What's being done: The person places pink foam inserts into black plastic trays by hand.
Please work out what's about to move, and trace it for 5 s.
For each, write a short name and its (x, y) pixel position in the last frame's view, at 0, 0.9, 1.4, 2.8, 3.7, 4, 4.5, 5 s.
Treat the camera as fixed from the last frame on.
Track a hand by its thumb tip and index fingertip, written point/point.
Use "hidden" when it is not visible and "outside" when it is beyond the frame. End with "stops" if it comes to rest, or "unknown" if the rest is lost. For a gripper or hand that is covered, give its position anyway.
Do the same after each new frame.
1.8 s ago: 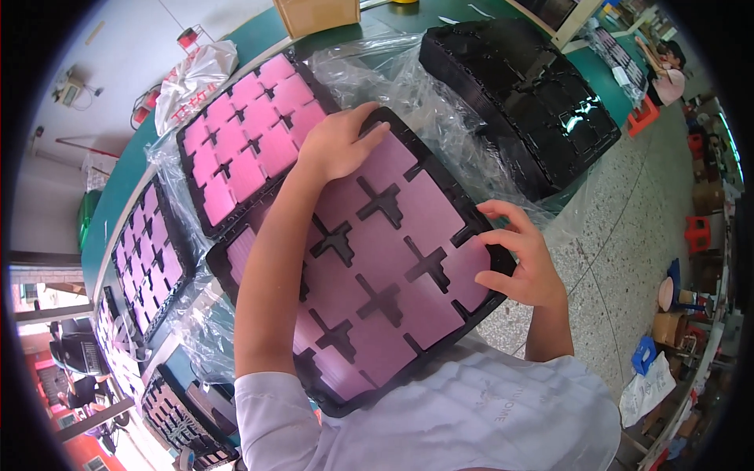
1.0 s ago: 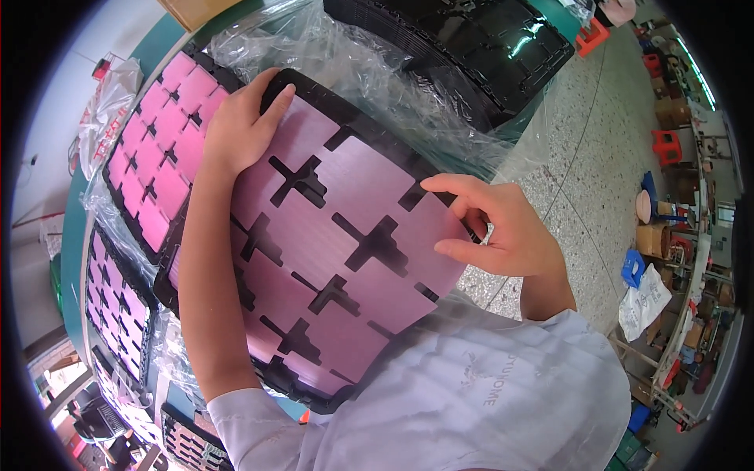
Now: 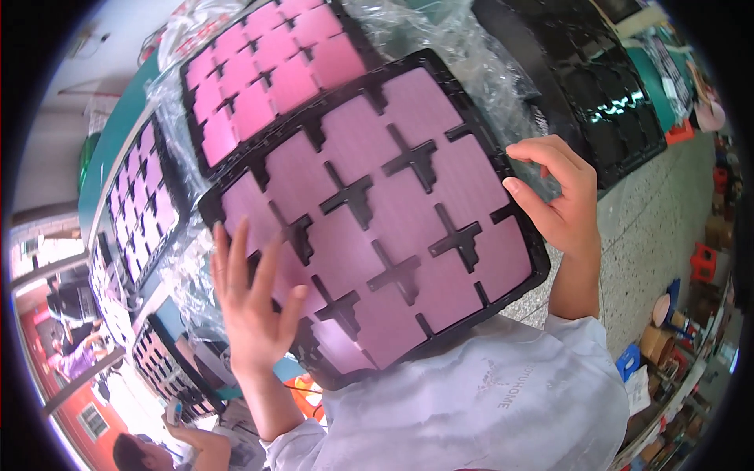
left hand: (301, 282)/(275, 236) (316, 361)/(295, 341) (354, 362)/(344, 353) (351, 330)/(309, 271) (326, 339)/(292, 276) (293, 310)/(289, 270) (284, 298)/(292, 268) (270, 307)/(278, 273)
right hand: (508, 179)/(512, 147) (405, 360)/(390, 364) (383, 353)/(366, 359) (500, 258)/(509, 241) (419, 332)/(409, 331) (387, 354)/(369, 366) (365, 358)/(355, 363) (363, 363)/(355, 372)

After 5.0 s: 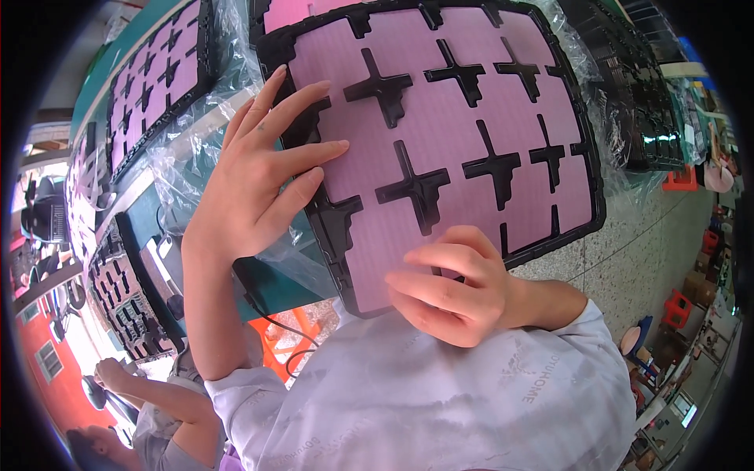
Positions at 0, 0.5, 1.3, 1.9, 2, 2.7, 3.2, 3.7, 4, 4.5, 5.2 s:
pink foam insert sheet with cross-shaped cutouts: (475, 115) (475, 119) (466, 117) (460, 124) (460, 121) (458, 122) (476, 119) (476, 119) (476, 119) (481, 122) (469, 130)
left hand: (313, 177)/(332, 144) (384, 318)/(351, 261) (325, 290)/(323, 277) (343, 289)/(353, 281) (346, 286)/(357, 278) (350, 289)/(363, 278) (393, 244)/(378, 185) (450, 83)/(444, 34) (463, 80)/(465, 34) (479, 72)/(482, 34) (470, 82)/(473, 37)
right hand: (412, 285)/(407, 292) (410, 287)/(407, 286) (575, 218)/(585, 208) (591, 231)/(591, 218) (591, 229)/(592, 216) (583, 226)/(584, 218) (598, 197)/(600, 183) (577, 12)/(563, 2) outside (534, 10)/(524, 2) (531, 36)/(529, 9)

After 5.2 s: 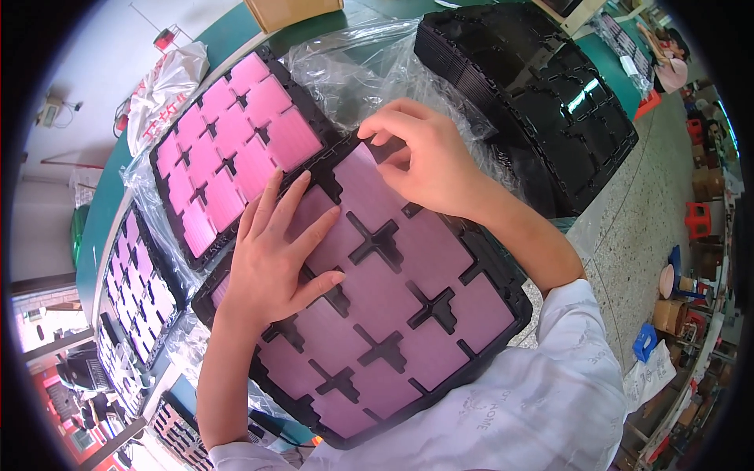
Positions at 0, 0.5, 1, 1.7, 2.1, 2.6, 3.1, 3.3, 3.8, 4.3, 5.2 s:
left hand: (342, 271)/(330, 210) (350, 267)/(338, 205) (358, 257)/(344, 197) (359, 246)/(349, 187) (365, 226)/(356, 170) (389, 215)/(382, 163) (376, 214)/(367, 164) (378, 210)/(362, 159) (371, 209)/(353, 149) (371, 211)/(348, 148) (329, 320)/(294, 241)
right hand: (387, 158)/(363, 136) (389, 151)/(367, 127) (390, 152)/(369, 128) (392, 153)/(366, 130) (402, 167)/(391, 130) (500, 216)/(510, 192) (510, 246)/(522, 226) (513, 247)/(524, 225) (509, 254)/(521, 231) (540, 298)/(550, 276) (412, 279)/(395, 219)

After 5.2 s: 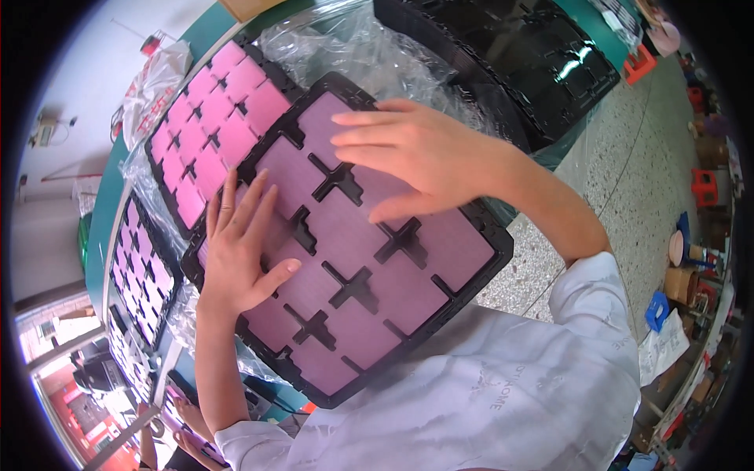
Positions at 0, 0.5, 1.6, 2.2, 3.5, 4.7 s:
left hand: (301, 263)/(268, 191) (267, 320)/(238, 260) (282, 352)/(253, 299) (290, 368)/(259, 318) (346, 277)/(310, 198) (377, 308)/(350, 237)
right hand: (376, 213)/(354, 155) (425, 207)/(360, 142) unknown

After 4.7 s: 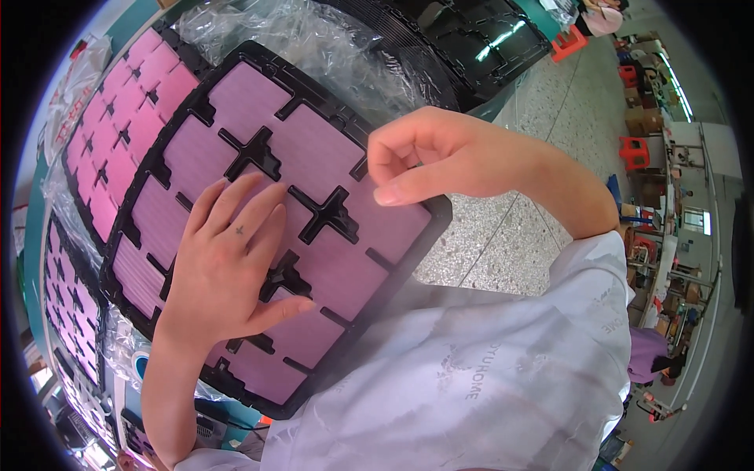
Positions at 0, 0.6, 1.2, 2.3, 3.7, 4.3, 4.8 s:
left hand: (312, 297)/(269, 221) (326, 277)/(264, 229) (324, 275)/(264, 226) (343, 255)/(340, 177) (389, 276)/(374, 202) (175, 451)/(107, 394) (235, 397)/(225, 378)
right hand: (376, 199)/(396, 196) (398, 213)/(392, 193) (423, 210)/(419, 187) (422, 215)/(419, 184) (461, 199)/(457, 187) (396, 242)/(398, 195) (387, 246)/(373, 197)

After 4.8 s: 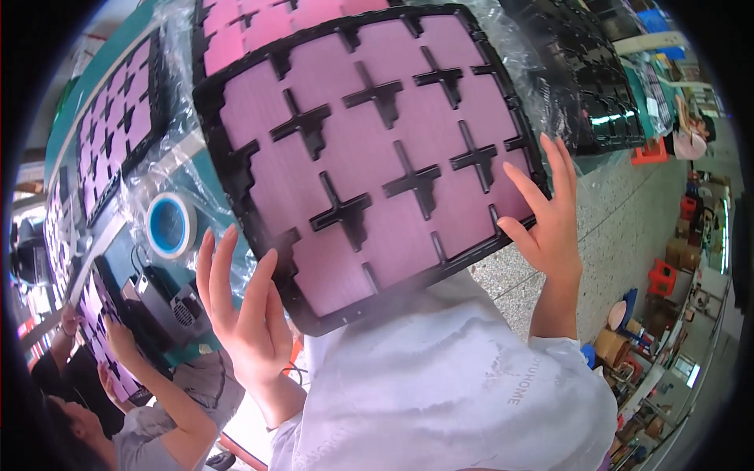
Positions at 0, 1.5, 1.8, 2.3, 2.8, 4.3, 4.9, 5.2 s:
pink foam insert sheet with cross-shaped cutouts: (395, 135) (377, 137) (381, 137) (388, 135) stops
left hand: (265, 287)/(273, 258) (324, 316)/(321, 284) (318, 298)/(320, 288) (321, 309)/(319, 300) (336, 274)/(298, 188) (341, 338)/(312, 275) (342, 335)/(293, 261) (336, 340)/(302, 276)
right hand: (495, 216)/(509, 169) (365, 275)/(323, 273) (361, 284)/(334, 275) (371, 288)/(361, 285) (407, 230)/(379, 151) (422, 323)/(390, 240) (428, 327)/(396, 235) (428, 330)/(397, 244)

